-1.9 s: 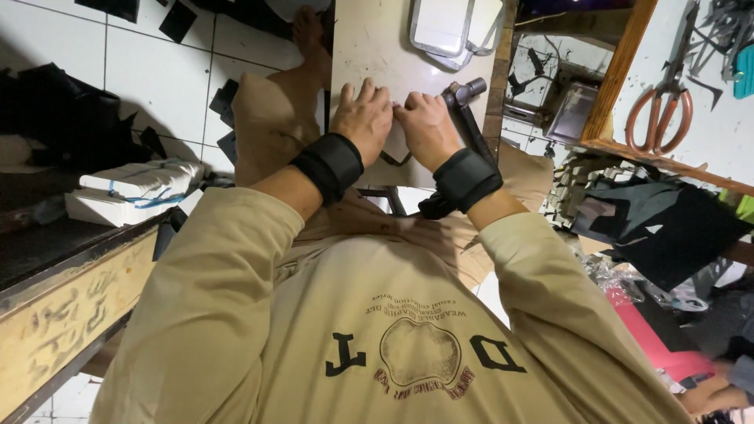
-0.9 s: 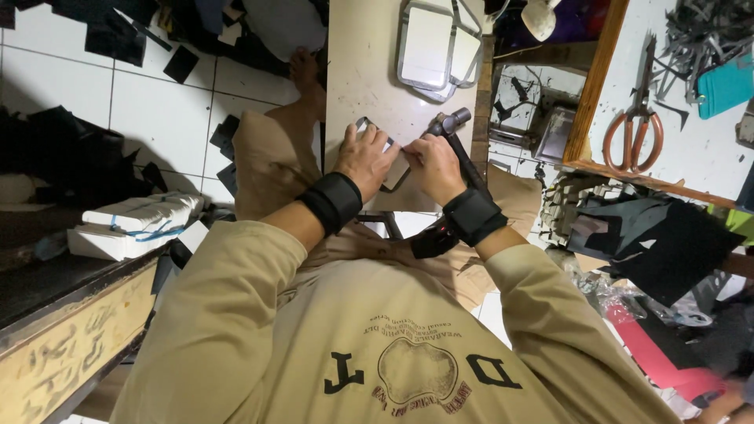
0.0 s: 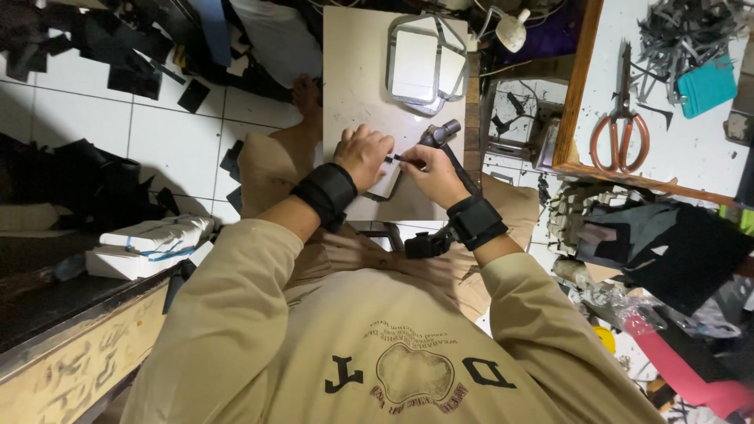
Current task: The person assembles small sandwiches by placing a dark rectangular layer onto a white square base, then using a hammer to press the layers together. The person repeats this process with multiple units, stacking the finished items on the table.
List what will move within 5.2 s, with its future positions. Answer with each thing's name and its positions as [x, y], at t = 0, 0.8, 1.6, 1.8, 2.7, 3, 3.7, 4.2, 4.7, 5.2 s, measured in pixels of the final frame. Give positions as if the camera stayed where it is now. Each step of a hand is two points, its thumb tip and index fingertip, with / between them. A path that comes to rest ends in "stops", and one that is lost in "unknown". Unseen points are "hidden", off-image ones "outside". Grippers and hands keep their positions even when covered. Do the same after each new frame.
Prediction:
black leather piece with white card backing: [375, 172] [368, 174] [368, 174] [368, 173] [369, 175] [365, 176] [359, 161] [396, 160] [397, 147] [393, 140]
left hand: [384, 172]/[388, 152] [392, 162]/[388, 157] [369, 190]/[375, 160] [371, 190]/[377, 161] [369, 190]/[374, 159] [367, 189]/[373, 166] [374, 194]/[374, 180] [372, 143]/[368, 135] [371, 143]/[368, 127] [366, 145]/[361, 138]
right hand: [401, 165]/[403, 161] [400, 166]/[400, 159] [394, 166]/[398, 163] [393, 167]/[400, 163] [401, 183]/[391, 169] [405, 183]/[393, 168] [399, 183]/[389, 158] [417, 163]/[421, 157] [420, 159]/[425, 164] [417, 154]/[416, 149]

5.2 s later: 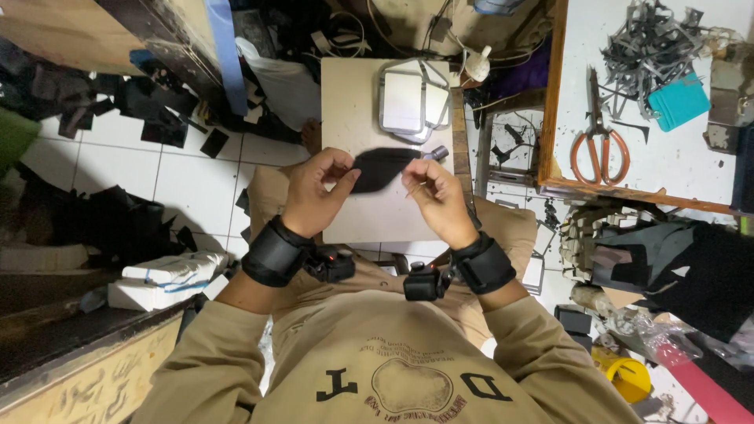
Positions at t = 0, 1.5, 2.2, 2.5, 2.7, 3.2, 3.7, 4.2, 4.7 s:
black leather piece with white card backing: [382, 168] [341, 198] [341, 194] [343, 200] [352, 206] [363, 212] [373, 219] [369, 224] [370, 225]
left hand: [357, 174]/[352, 168] [356, 222]/[353, 224] [354, 222]/[355, 222] [363, 206]/[365, 202] [355, 216]/[364, 189] [367, 198]/[357, 193] [371, 216]/[370, 205] [372, 213]/[371, 194] [372, 214]/[369, 196]
right hand: [406, 180]/[405, 176] [382, 205]/[382, 198] [381, 204]/[375, 197] [381, 221]/[371, 208] [383, 212]/[379, 197] [378, 192]/[379, 191] [378, 189]/[377, 184] [384, 202]/[375, 198] [392, 203]/[379, 193]

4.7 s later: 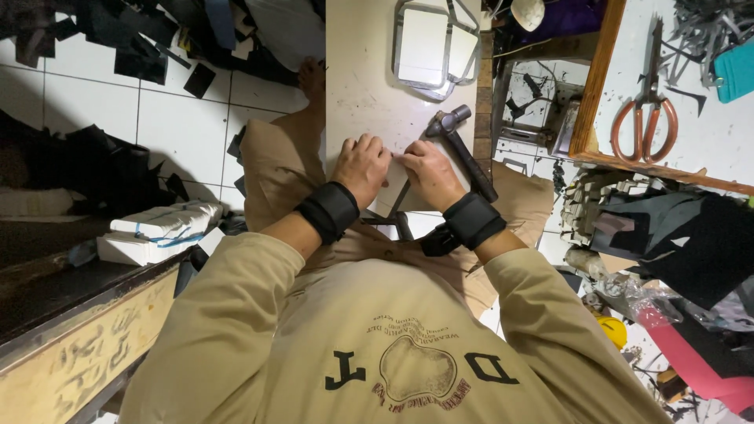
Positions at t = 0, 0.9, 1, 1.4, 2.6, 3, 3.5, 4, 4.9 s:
black leather piece with white card backing: [383, 191] [384, 185] [383, 186] [384, 184] [390, 169] stops
left hand: [385, 179]/[383, 159] [384, 180]/[382, 157] [383, 179]/[382, 157] [382, 178]/[387, 158] [375, 161]/[368, 141] [377, 163]/[374, 165] [379, 155]/[384, 147] [381, 170]/[382, 152] [379, 172]/[381, 152]
right hand: [409, 169]/[395, 157] [418, 173]/[405, 162] [419, 174]/[405, 163] [414, 172]/[405, 165] [391, 147]/[390, 141] [394, 145]/[395, 139] [400, 162]/[395, 159] [411, 167]/[395, 155] [422, 175]/[411, 164]

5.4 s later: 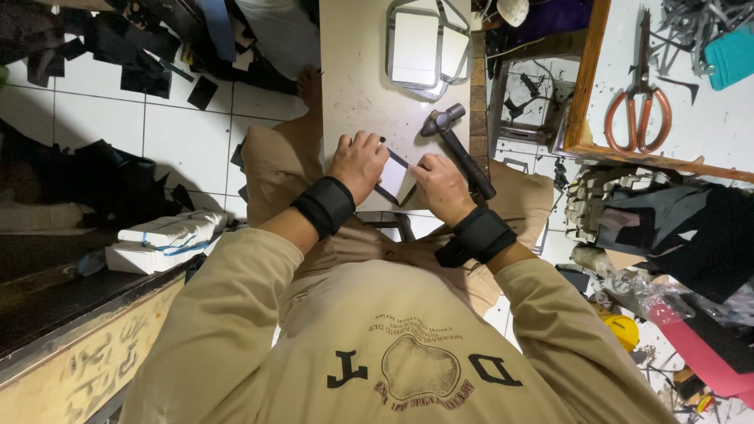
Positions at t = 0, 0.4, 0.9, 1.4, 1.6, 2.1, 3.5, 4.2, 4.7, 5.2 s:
left hand: [376, 176]/[378, 156] [377, 169]/[381, 156] [379, 182]/[394, 153] [385, 183]/[378, 169] [380, 178]/[374, 169] [378, 178]/[366, 158] [390, 195]/[387, 170] [388, 191]/[393, 152] [386, 190]/[393, 161] [386, 192]/[392, 160]
right hand: [419, 180]/[412, 169] [406, 172]/[391, 159] [407, 183]/[399, 166] [415, 179]/[416, 163] [413, 171]/[414, 172] [405, 163]/[403, 159] [402, 161]/[403, 153] [409, 169]/[401, 161] stops

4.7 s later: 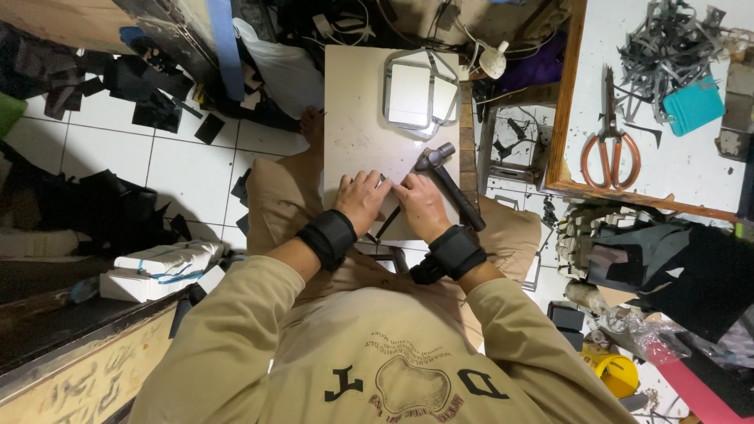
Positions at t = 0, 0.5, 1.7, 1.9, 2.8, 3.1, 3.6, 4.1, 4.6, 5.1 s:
hammer: [449, 184] [449, 184] [449, 184] [449, 184] [449, 184] [449, 184] [445, 177] [441, 170] [426, 184] [409, 181]
right hand: [404, 197]/[391, 185] [405, 197]/[391, 182] [407, 201]/[394, 188] [409, 203]/[396, 191] [409, 202]/[398, 191] [413, 199]/[402, 189] [456, 176]/[463, 159] [436, 182]/[454, 167] [420, 190]/[428, 183] [403, 189]/[415, 185]

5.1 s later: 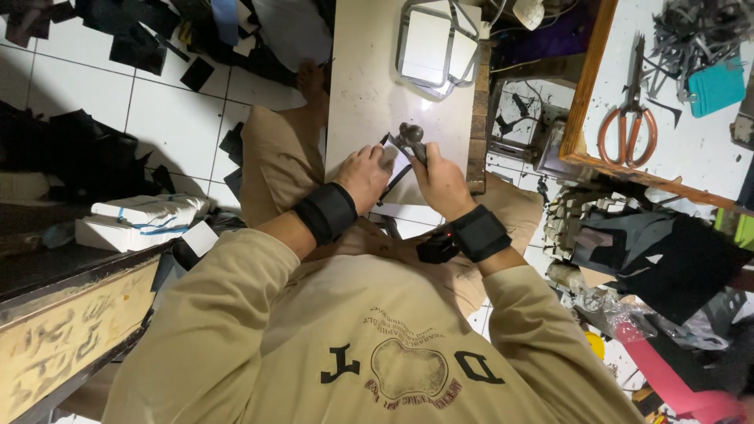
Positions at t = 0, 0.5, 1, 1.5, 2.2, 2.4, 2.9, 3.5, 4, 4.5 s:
black leather piece with white card backing: [384, 170] [389, 165] [400, 165] [400, 165] [400, 165] [400, 165] [394, 170] [399, 168] [398, 172] [393, 165]
hammer: [418, 153] [431, 144] [469, 150] [481, 158] [481, 165] [484, 176] stops
left hand: [383, 175]/[388, 164] [389, 188]/[389, 165] [362, 183]/[356, 158] [300, 232]/[291, 204] [368, 163]/[360, 145] [398, 134]/[386, 121] [396, 151]/[382, 141] [404, 200]/[410, 178] [403, 198]/[403, 180] [399, 190]/[399, 179]
right hand: [411, 161]/[424, 157] [424, 152]/[436, 149] [465, 162]/[474, 149] [475, 170]/[486, 156] [473, 182]/[490, 157] [474, 193]/[489, 169] [428, 199]/[427, 179] [417, 200]/[417, 196] [417, 206]/[417, 202] [407, 198]/[414, 195]

